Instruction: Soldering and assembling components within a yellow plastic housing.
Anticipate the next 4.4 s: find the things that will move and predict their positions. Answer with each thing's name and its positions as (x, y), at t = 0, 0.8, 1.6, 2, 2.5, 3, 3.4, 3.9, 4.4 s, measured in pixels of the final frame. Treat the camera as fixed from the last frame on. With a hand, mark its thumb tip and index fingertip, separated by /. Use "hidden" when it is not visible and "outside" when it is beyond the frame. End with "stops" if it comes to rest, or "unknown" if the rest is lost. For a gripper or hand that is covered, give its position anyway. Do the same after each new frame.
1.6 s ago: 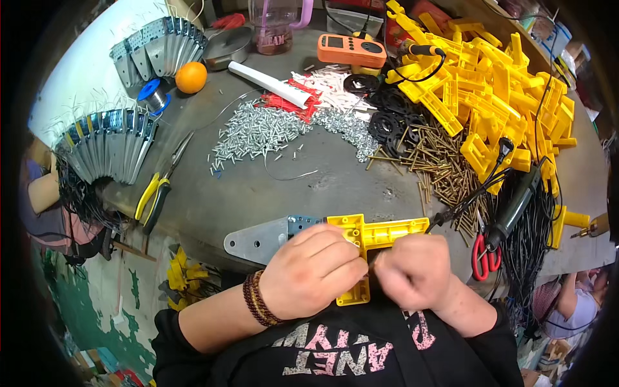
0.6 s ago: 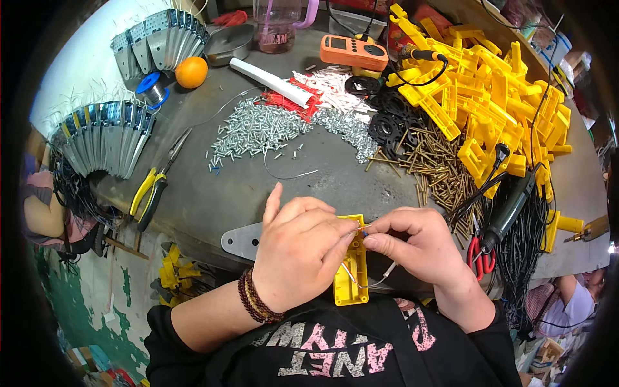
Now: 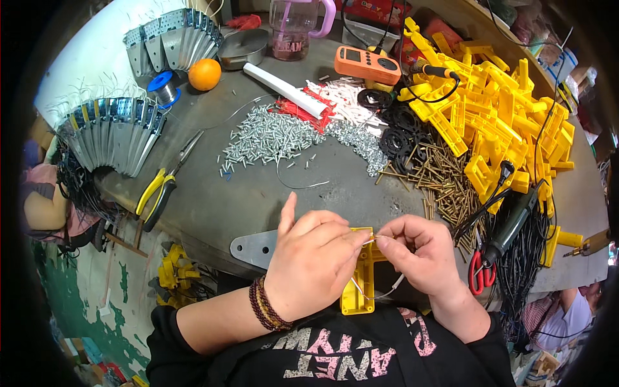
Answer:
yellow housing half with metal heating plate: (362, 255) (363, 264) (336, 261) (326, 248) stops
black and yellow soldering iron: (432, 71) (432, 71) (432, 71) (432, 71) (480, 122) (421, 175) stops
thin solder wire: (288, 187) (288, 187) (288, 187) (288, 187) (321, 225) (326, 239) (327, 236) (333, 238) (289, 195)
left hand: (354, 250)/(363, 239) (355, 256)/(364, 248) (336, 245)/(338, 242) (313, 191)/(305, 172) (305, 229)/(303, 220) (292, 239)/(302, 235) (297, 236)/(305, 230) (306, 237)/(313, 233) (312, 259)/(314, 254)
right hand: (380, 242)/(379, 240) (384, 266)/(383, 261) (363, 252)/(364, 243) (477, 87)/(475, 75) (544, 121)/(521, 100) (468, 127)/(445, 131) (468, 128)/(443, 129) (468, 128)/(443, 127) (473, 129)/(446, 128)

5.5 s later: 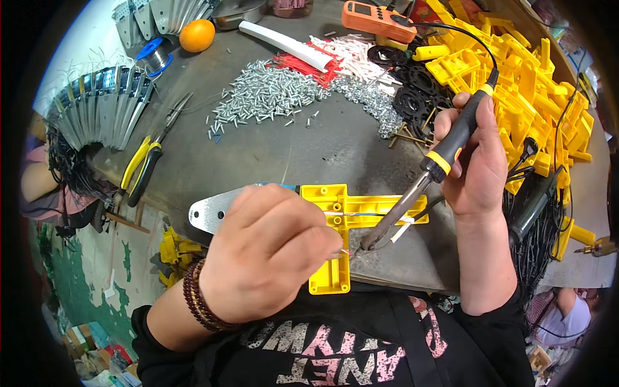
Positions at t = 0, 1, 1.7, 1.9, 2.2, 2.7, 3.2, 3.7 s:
yellow housing half with metal heating plate: (334, 218) (329, 216) (333, 220) (338, 223) (337, 224) (329, 225) (338, 225) (336, 230)
black and yellow soldering iron: (437, 164) (447, 26) stops
thin solder wire: (344, 252) (307, 142) stops
left hand: (315, 250)/(325, 246) (319, 253)/(323, 234) (328, 244)/(325, 239) (333, 242)/(330, 237) (335, 246)/(323, 240) (302, 248)/(296, 241) (299, 223)/(299, 210) (334, 205)/(342, 195)
right hand: (489, 99)/(455, 98) (488, 76)/(488, 46) (402, 230)/(404, 211) (389, 233)/(390, 217) (397, 231)/(403, 217) (413, 130)/(408, 121) (416, 65)/(406, 59) (410, 72)/(403, 58)

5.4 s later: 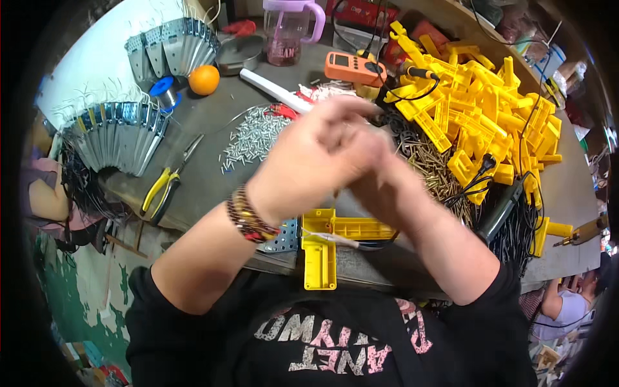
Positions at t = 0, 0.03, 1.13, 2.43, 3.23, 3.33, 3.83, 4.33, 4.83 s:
yellow housing half with metal heating plate: (319, 237) (319, 237) (334, 240) (338, 240) (330, 240) (329, 238) (321, 246) (312, 246) (312, 246)
yellow housing cover: hidden hidden hidden (482, 119) (343, 239) (344, 240) (335, 249) stops
green and orange screwdriver: (331, 181) (331, 181) (307, 171) stops
black power cord with plug: (462, 191) (462, 191) (465, 214) (460, 221) stops
long brass screw: hidden hidden hidden hidden hidden hidden hidden (382, 169) (403, 261)
left hand: (390, 194)/(386, 170) (369, 185)/(362, 144) (307, 269)/(326, 204) (334, 248)/(337, 233) (323, 229)/(325, 203) (328, 235)/(329, 201) (322, 250)/(325, 217) (322, 178)/(329, 154) (376, 179)/(363, 170)
right hand: (377, 168)/(341, 145) (392, 154)/(359, 126) (439, 226)/(441, 213) (485, 160)/(493, 134) (372, 252)/(378, 216) (372, 252)/(374, 218) (367, 226)/(376, 223) (385, 183)/(395, 180) (414, 258)/(417, 252)

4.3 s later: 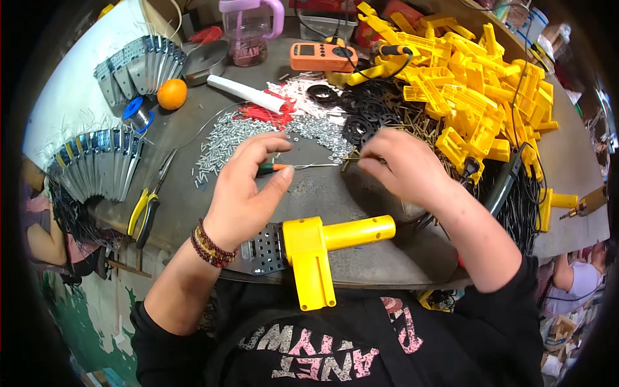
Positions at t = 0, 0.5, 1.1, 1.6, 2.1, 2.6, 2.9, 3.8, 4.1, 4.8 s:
yellow housing half with metal heating plate: (288, 246) (288, 246) (294, 248) (296, 256) (276, 237) (276, 237) (278, 233) (287, 231) (288, 217) (276, 219)
yellow housing cover: (311, 249) (311, 249) (312, 252) (313, 263) (300, 237) (300, 237) (302, 235) (303, 230) (304, 217) (298, 220)
long brass screw: (354, 158) (385, 250) (320, 250) hidden hidden hidden hidden hidden hidden hidden
long brass screw: hidden hidden (333, 185) hidden hidden hidden hidden hidden (304, 190) hidden
left hand: (288, 176)/(291, 151) (352, 170)/(337, 163) (331, 206)/(332, 201) (337, 216)/(356, 198) (266, 175)/(262, 166) (237, 162)/(232, 154) (286, 284)/(284, 270) (297, 290)/(312, 236) (280, 272)/(307, 219) (245, 166)/(241, 158)
right hand: (358, 171)/(370, 167) (397, 244)/(400, 238) (356, 258)/(349, 249) (357, 260)/(351, 250) (329, 182)/(327, 175) (303, 152)/(298, 145) (330, 295)/(323, 286) (340, 239)/(318, 231) (288, 156)/(281, 153) (327, 146)/(318, 138)

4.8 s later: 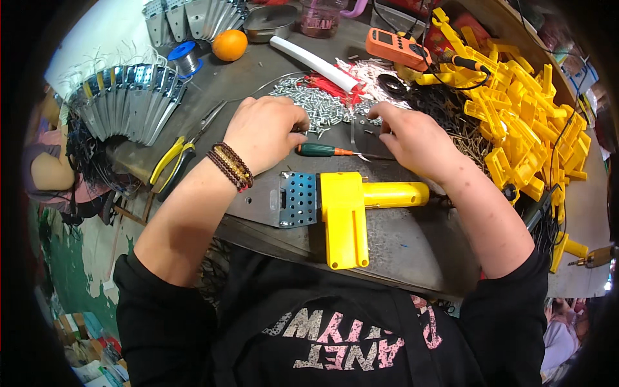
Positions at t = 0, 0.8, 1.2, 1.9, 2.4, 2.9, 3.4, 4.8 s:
yellow housing half with metal heating plate: (322, 198) (321, 218) (324, 223) (314, 221) (313, 228) (320, 245) (333, 249) (350, 187)
yellow housing cover: (345, 205) (341, 220) (343, 227) (337, 227) (322, 241) (332, 266) (340, 280) (375, 244)
dark electric screwdriver: (538, 209) (538, 209) (538, 209) (538, 209) (523, 226) (547, 234) (533, 190) (526, 267)
left hand: (301, 137)/(298, 128) (342, 183)/(347, 168) (337, 194)/(343, 179) (383, 165)/(379, 157) (396, 213)/(399, 199) (395, 235)/(410, 204) (399, 238)/(410, 207) (407, 202)/(396, 186)
right hand: (390, 137)/(382, 127) (427, 214)/(425, 208) (418, 238)/(414, 227) (428, 224)/(426, 216) (518, 217)/(546, 208) (535, 261)/(552, 199) (495, 227)/(510, 168) (514, 336)/(544, 255)

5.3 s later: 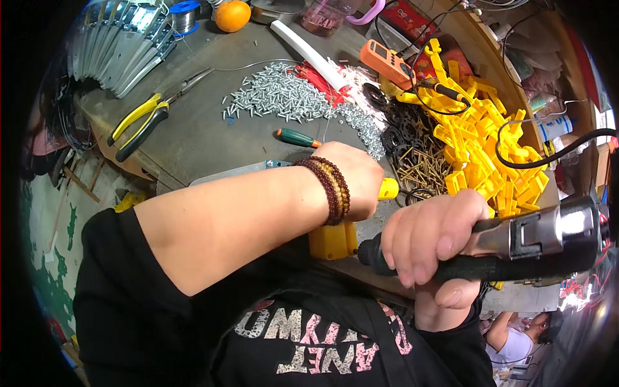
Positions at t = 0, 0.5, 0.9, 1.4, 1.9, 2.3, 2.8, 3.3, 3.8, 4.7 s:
yellow housing half with metal heating plate: (324, 208) (321, 200) (324, 188) (330, 229) (332, 236) (333, 237) (317, 243) (295, 241) (295, 239) (312, 234)
yellow housing cover: (334, 238) (345, 241) (351, 241) (346, 238) (345, 246) (347, 249) (336, 251) (317, 248) (316, 249) (332, 246)
dark electric screwdriver: (484, 247) (482, 274) (433, 265) (482, 140) (447, 116) (484, 154) (483, 194) (446, 243) stops
left hand: (374, 209)/(356, 190) (373, 204)/(360, 192) (374, 201)/(364, 195) (338, 223)/(325, 199) (346, 228)/(326, 214) (341, 240)/(344, 198) (309, 253)/(336, 207) (304, 252)/(329, 208) (302, 254)/(331, 208) (319, 246)/(347, 205)
right hand: (436, 320)/(454, 244) (455, 354)/(460, 301) (415, 345)/(411, 280) (449, 240)/(459, 157) (440, 225)/(426, 144) (504, 255)/(458, 161) (529, 224)/(498, 187) (481, 254)/(474, 228) (479, 254)/(471, 228) (473, 264)/(469, 234)

